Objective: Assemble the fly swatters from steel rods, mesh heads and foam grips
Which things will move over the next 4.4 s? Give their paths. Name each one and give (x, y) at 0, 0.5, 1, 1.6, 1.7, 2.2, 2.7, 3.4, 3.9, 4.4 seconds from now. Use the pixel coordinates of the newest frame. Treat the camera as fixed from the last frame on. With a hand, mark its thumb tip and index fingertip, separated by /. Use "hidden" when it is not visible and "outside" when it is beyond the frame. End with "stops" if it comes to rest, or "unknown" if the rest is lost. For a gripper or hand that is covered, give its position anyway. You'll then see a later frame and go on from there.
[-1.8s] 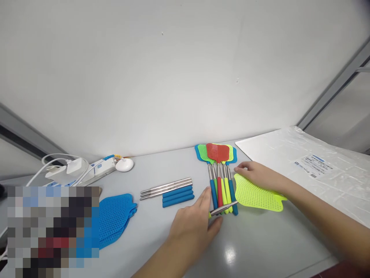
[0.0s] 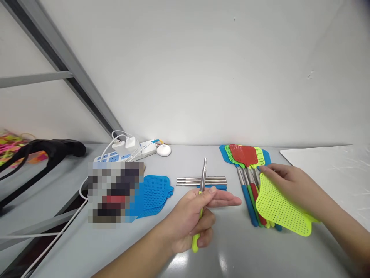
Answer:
yellow-green mesh swatter head: (282, 207) (302, 185) (260, 167) (261, 171) (262, 171) (262, 173) (268, 177) (274, 189) (277, 185) (272, 194)
steel rod with yellow-green grip: (200, 207) (197, 205) (211, 222) (219, 228) (219, 228) (219, 227) (217, 229) (214, 222) (211, 212) (209, 226)
left hand: (215, 188)/(231, 199) (205, 188)/(229, 189) (224, 203)/(243, 227) (232, 217)/(247, 244) (232, 217)/(247, 245) (230, 218)/(246, 245) (229, 219)/(245, 249) (230, 223)/(235, 239) (222, 213)/(223, 213) (227, 222)/(230, 245)
right hand: (261, 166)/(262, 178) (298, 153)/(290, 165) (278, 161)/(282, 183) (277, 164)/(291, 196) (277, 164)/(291, 195) (274, 165)/(281, 185) (279, 176)/(275, 183) (278, 190)/(267, 191) (281, 193)/(278, 198) (276, 204)/(258, 195)

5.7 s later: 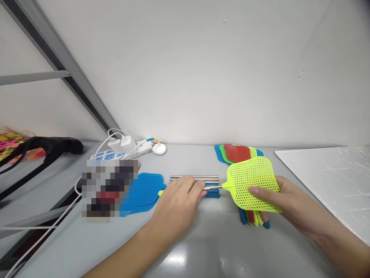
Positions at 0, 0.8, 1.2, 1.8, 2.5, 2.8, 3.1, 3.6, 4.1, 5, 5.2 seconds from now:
yellow-green mesh swatter head: (253, 184) (248, 148) (265, 167) (310, 157) outside outside outside outside outside hidden hidden
steel rod with yellow-green grip: (192, 190) (199, 197) (221, 215) (217, 197) (240, 169) (247, 167) (241, 166) (217, 169) (218, 168) (256, 171) (259, 167)
left hand: (203, 192)/(203, 187) (216, 189)/(217, 195) (242, 198)/(239, 212) (209, 204)/(203, 210) (188, 180)/(179, 187) (187, 175)/(178, 182) (188, 175)/(180, 178) (180, 169)/(168, 177) (185, 172)/(174, 180) (195, 179)/(185, 184) (179, 168)/(173, 179)
right hand: (250, 190)/(246, 203) (322, 180)/(247, 177) (241, 185)/(247, 206) (250, 176)/(241, 177) (319, 146)/(317, 154) (354, 142)/(361, 152) (334, 143)/(326, 155) (301, 152)/(293, 162) (302, 148)/(292, 156) (308, 148)/(317, 163) (312, 149)/(323, 163)

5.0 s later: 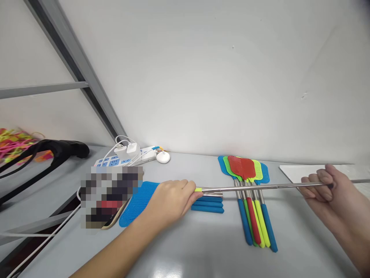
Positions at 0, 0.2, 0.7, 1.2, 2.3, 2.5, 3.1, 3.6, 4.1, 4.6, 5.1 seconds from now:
yellow-green mesh swatter head: hidden hidden hidden hidden (363, 212) (354, 225) (347, 239) (293, 194) (313, 198) (261, 154) (244, 164)
steel rod with yellow-green grip: (263, 187) (267, 183) (268, 195) (283, 216) (224, 189) (222, 200) (241, 230) (218, 207) (244, 238) (287, 216) (259, 210)
left hand: (201, 191)/(190, 196) (185, 180)/(178, 190) (196, 197)/(201, 197) (225, 224)/(217, 211) (175, 170)/(169, 186) (188, 183)/(185, 196) (232, 234)/(236, 225) (212, 212)/(215, 203) (234, 241)/(235, 244) (233, 257)/(238, 250) (222, 238)/(227, 244)
right hand: (317, 166)/(327, 183) (321, 167)/(333, 183) (298, 175)/(305, 196) (265, 194)/(249, 211) (307, 184)/(285, 173) (291, 193)/(267, 184) (266, 204)/(233, 199) (290, 194)/(278, 191) (257, 210)/(249, 210) (265, 181)/(278, 203) (251, 182)/(268, 201)

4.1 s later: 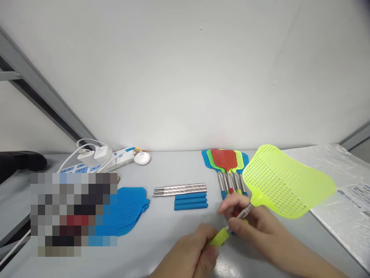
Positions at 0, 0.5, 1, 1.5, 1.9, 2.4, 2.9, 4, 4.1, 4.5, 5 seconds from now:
yellow-green mesh swatter head: (284, 182) (240, 145) (225, 156) (230, 159) stops
steel rod with yellow-green grip: (224, 233) (263, 203) (240, 200) stops
blue foam grip: (191, 206) (191, 206) (191, 206) (191, 206) (191, 206) (191, 206) (189, 216) (195, 227) (192, 221) (192, 228) (187, 230)
telescopic steel rod: (180, 186) (180, 186) (180, 186) (180, 186) (180, 186) (180, 186) (172, 193) (274, 209) (282, 220) (261, 207) (237, 197)
left hand: (214, 239)/(216, 241) (214, 255)/(220, 246) (204, 238)/(209, 242) (194, 232)/(204, 233) (188, 227)/(198, 229) (193, 220)/(188, 219) (195, 228)/(188, 222) (193, 221)/(195, 219) (197, 226)/(199, 225) (200, 231)/(207, 221) (196, 229)/(204, 220)
right hand: (235, 204)/(228, 204) (243, 172)/(255, 191) (231, 174)/(247, 190) (234, 182)/(246, 198) (234, 179)/(252, 193) (197, 187)/(202, 189) (172, 188)/(181, 191) (271, 213)/(263, 206) (282, 225)/(273, 219) (268, 204)/(262, 205) (247, 188)/(242, 191)

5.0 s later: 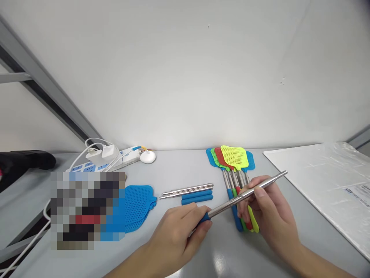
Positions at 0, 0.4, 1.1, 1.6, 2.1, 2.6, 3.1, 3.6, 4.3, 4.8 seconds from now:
blue foam grip: (197, 226) (199, 232) (204, 235) (196, 248) (198, 247) (196, 238) (194, 249) (199, 245) (231, 232) (242, 212)
telescopic steel rod: (246, 195) (233, 213) (220, 215) (219, 228) (217, 233) (212, 226) (213, 234) (214, 221) (211, 218) (209, 218)
blue mesh swatter head: (130, 207) (130, 207) (130, 207) (130, 207) (130, 207) (130, 207) (130, 207) (129, 217) (138, 220) (145, 270)
left hand: (205, 225)/(212, 218) (211, 233)/(212, 237) (217, 233)/(213, 233) (219, 240)/(219, 237) (216, 245)/(217, 240) (215, 247)/(219, 242) (165, 216)/(174, 201) (152, 210)/(152, 192) (159, 208)/(151, 198) (172, 242)/(169, 237)
right hand: (256, 186)/(250, 189) (230, 216)/(227, 220) (213, 193)/(221, 229) (208, 213)/(219, 246) (201, 225)/(215, 251) (197, 216)/(212, 241) (195, 226)/(209, 249) (197, 218)/(206, 239) (215, 231)/(206, 225) (224, 219)/(212, 212)

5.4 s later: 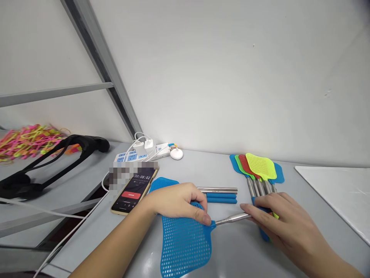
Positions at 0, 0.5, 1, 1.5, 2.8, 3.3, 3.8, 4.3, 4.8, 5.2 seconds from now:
blue foam grip: (272, 212) (283, 216) (297, 207) (278, 223) (269, 222) (285, 220) (364, 239) (359, 233) outside outside
telescopic steel rod: (237, 218) (240, 223) (254, 192) (244, 201) (230, 195) (226, 203) (232, 189) (213, 196) (216, 175) (215, 174)
blue mesh swatter head: (186, 242) (193, 240) (210, 175) (201, 175) (186, 162) (166, 188) (121, 141) (93, 167) (83, 129) (86, 148)
left hand: (212, 227)/(205, 223) (219, 229)/(211, 224) (246, 227)/(232, 241) (215, 178)/(230, 183) (203, 168)/(212, 180) (237, 198)/(229, 221) (189, 159)/(186, 186) (222, 184)/(219, 211) (183, 152)/(182, 176) (187, 157)/(192, 179)
right hand: (262, 213)/(243, 210) (267, 226)/(244, 215) (266, 199)/(260, 192) (254, 212)/(246, 203) (243, 210)/(255, 223) (245, 212)/(249, 216) (307, 224)/(319, 234) (297, 223)/(294, 217) (342, 215)/(353, 226) (318, 195)/(315, 192)

